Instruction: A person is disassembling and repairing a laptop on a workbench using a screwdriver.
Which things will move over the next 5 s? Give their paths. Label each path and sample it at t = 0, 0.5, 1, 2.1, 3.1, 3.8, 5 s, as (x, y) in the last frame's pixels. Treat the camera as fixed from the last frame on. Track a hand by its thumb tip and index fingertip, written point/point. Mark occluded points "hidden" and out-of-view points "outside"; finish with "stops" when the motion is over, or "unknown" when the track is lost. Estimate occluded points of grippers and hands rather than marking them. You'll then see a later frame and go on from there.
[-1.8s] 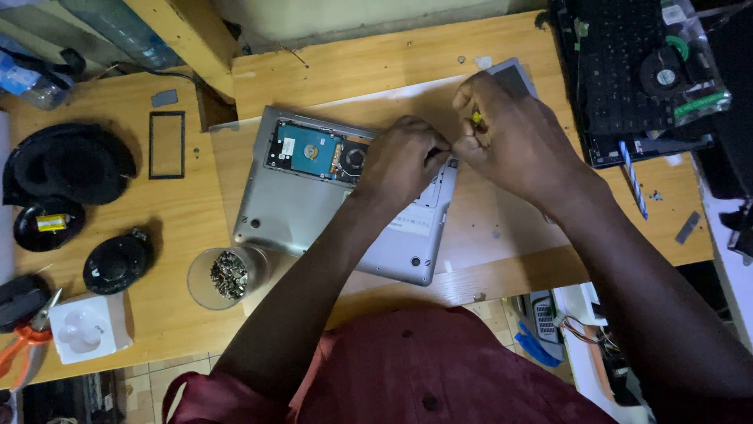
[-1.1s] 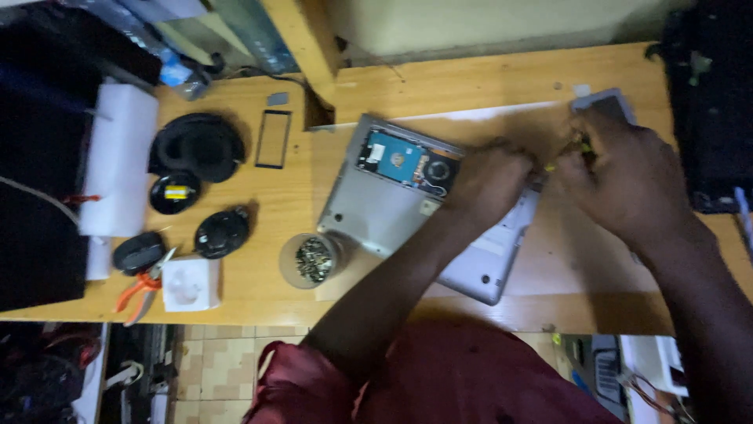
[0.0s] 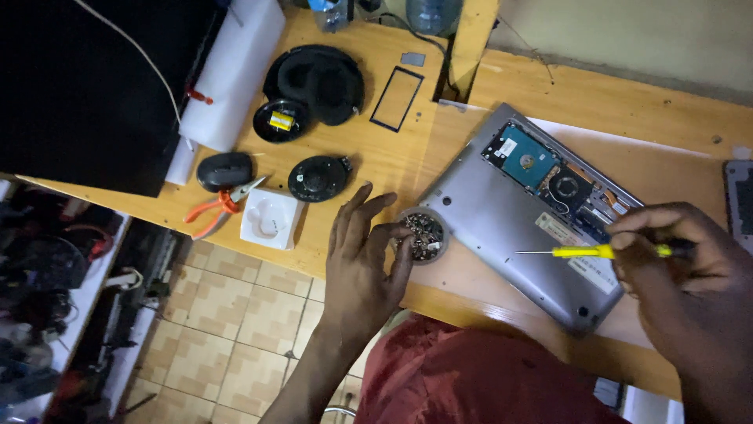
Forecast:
yellow screwdriver with black cap: (606, 251) (475, 250) (446, 263) (441, 250) (494, 210) (492, 234) (463, 258)
clear plastic cup of screws: (420, 236) (417, 234) (425, 240) (422, 240) (428, 220) (444, 212) (425, 232)
left hand: (412, 236)/(410, 230) (419, 264)/(395, 207) (438, 269)/(387, 198) (440, 266)/(392, 201) (442, 253)/(408, 199) (455, 278)/(406, 175) (448, 284)/(407, 209)
right hand: (621, 235)/(616, 233) (475, 250)/(461, 242) (443, 261)/(435, 255) (440, 248)/(434, 242) (483, 216)/(475, 217) (439, 251)/(463, 180) (421, 273)/(440, 212)

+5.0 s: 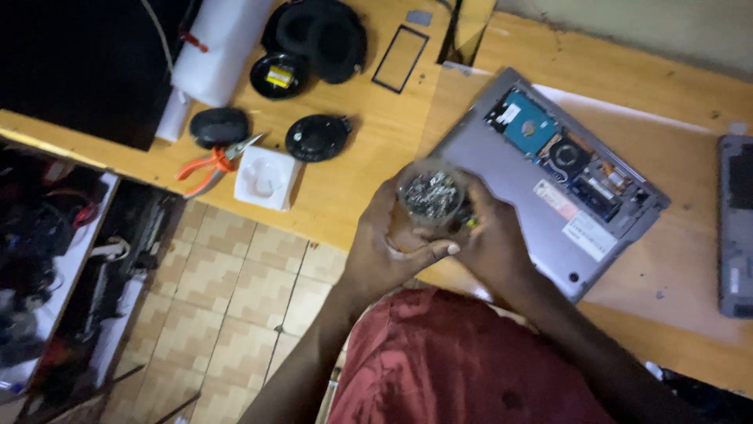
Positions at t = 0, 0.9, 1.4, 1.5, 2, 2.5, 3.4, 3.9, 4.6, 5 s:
yellow screwdriver with black cap: (469, 220) (477, 204) (469, 217) (476, 213) (470, 206) (464, 203) (450, 211) (478, 201) (471, 219) (496, 221)
right hand: (426, 234)/(449, 174) (465, 202)/(460, 202) (456, 219)/(450, 217) (462, 214)/(455, 211) (459, 206)/(452, 196) (452, 207)/(445, 197) (441, 214)/(431, 203) (467, 200)/(461, 193) (462, 217)/(453, 215) (487, 219)/(480, 220)

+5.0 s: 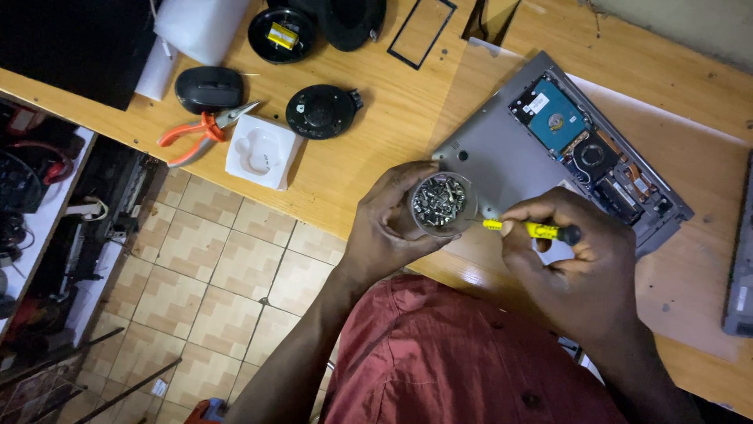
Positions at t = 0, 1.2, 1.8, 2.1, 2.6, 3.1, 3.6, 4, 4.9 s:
yellow screwdriver with black cap: (524, 228) (471, 206) (558, 196) (584, 209) (639, 233) (656, 241) (603, 259) (564, 272) (545, 220)
clear plastic cup of screws: (441, 203) (439, 204) (408, 178) stops
left hand: (460, 235)/(438, 171) (457, 233)/(438, 169) (435, 209)/(385, 150) (497, 222)/(468, 180) (535, 213)/(533, 191) (547, 219)/(552, 211) (522, 241)/(527, 235) (501, 254)/(505, 249) (501, 217)/(503, 205)
right hand: (513, 225)/(505, 226) (461, 208)/(454, 196) (545, 187)/(543, 183) (573, 199)/(568, 198) (625, 223)/(625, 221) (644, 230)/(639, 228) (589, 264)/(598, 245) (558, 278)/(561, 265) (538, 224)/(541, 221)

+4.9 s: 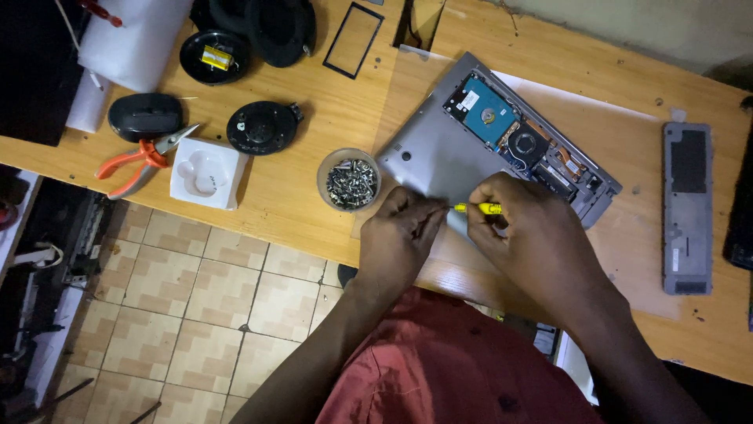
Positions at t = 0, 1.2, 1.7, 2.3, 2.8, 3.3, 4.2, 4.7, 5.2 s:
yellow screwdriver with black cap: (480, 208) (464, 198) (458, 200) (450, 202) (451, 198) (475, 190) (393, 192) (394, 191) (412, 172)
left hand: (445, 212)/(445, 199) (437, 216)/(430, 188) (437, 216)/(430, 189) (437, 216)/(431, 190) (438, 216)/(432, 190) (403, 240)/(389, 235) (376, 209)/(329, 171) (377, 209)/(330, 170) (375, 218)/(313, 156)
right hand: (475, 214)/(477, 211) (463, 208)/(459, 182) (456, 206)/(446, 181) (452, 205)/(445, 202) (457, 205)/(438, 190) (469, 196)/(471, 190) (386, 192)/(382, 186) (389, 191)/(385, 184) (406, 165)/(406, 165)

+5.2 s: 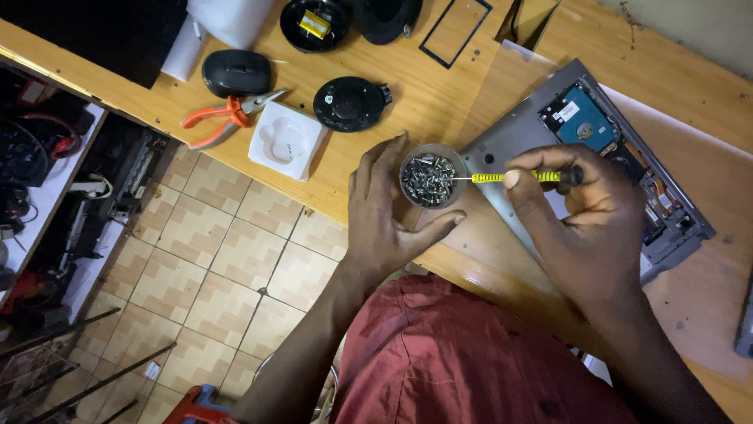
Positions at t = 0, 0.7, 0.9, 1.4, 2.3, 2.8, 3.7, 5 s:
yellow screwdriver with black cap: (520, 178) (524, 177) (523, 178) (552, 178) (537, 188) (531, 189) (548, 185) (544, 196)
left hand: (460, 216)/(410, 143) (450, 189)/(453, 174) (445, 186)/(449, 175) (448, 191)/(442, 177) (459, 194)/(443, 176) (458, 193)/(446, 176) (444, 175)/(448, 159) (441, 191)/(438, 177)
right hand: (515, 170)/(516, 170) (518, 168)/(525, 166) (518, 168)/(524, 167) (547, 166)/(550, 170) (532, 179)/(534, 181) (526, 184)/(528, 183) (540, 175)/(547, 176) (538, 183)/(543, 187)

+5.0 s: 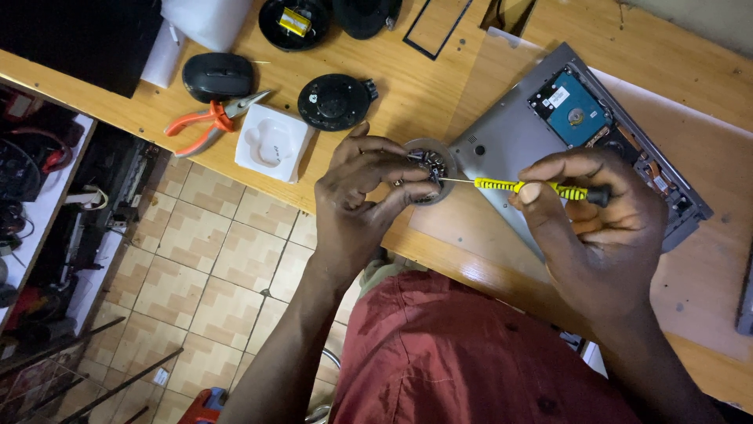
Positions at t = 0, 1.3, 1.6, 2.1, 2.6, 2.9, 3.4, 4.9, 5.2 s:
yellow screwdriver with black cap: (533, 190) (516, 214) (531, 193) (546, 196) (726, 305) outside outside outside outside
left hand: (428, 189)/(425, 174) (457, 199)/(440, 193) (462, 201)/(437, 187) (445, 192)/(450, 187) (619, 266)/(622, 266) (688, 264)/(698, 261) (704, 216)/(720, 214) (706, 224)/(725, 209) (706, 226)/(722, 207)
right hand: (526, 176)/(531, 180) (509, 223)/(505, 207) (524, 187)/(524, 187) (544, 189)/(540, 189) (711, 305)/(738, 297) outside outside outside outside

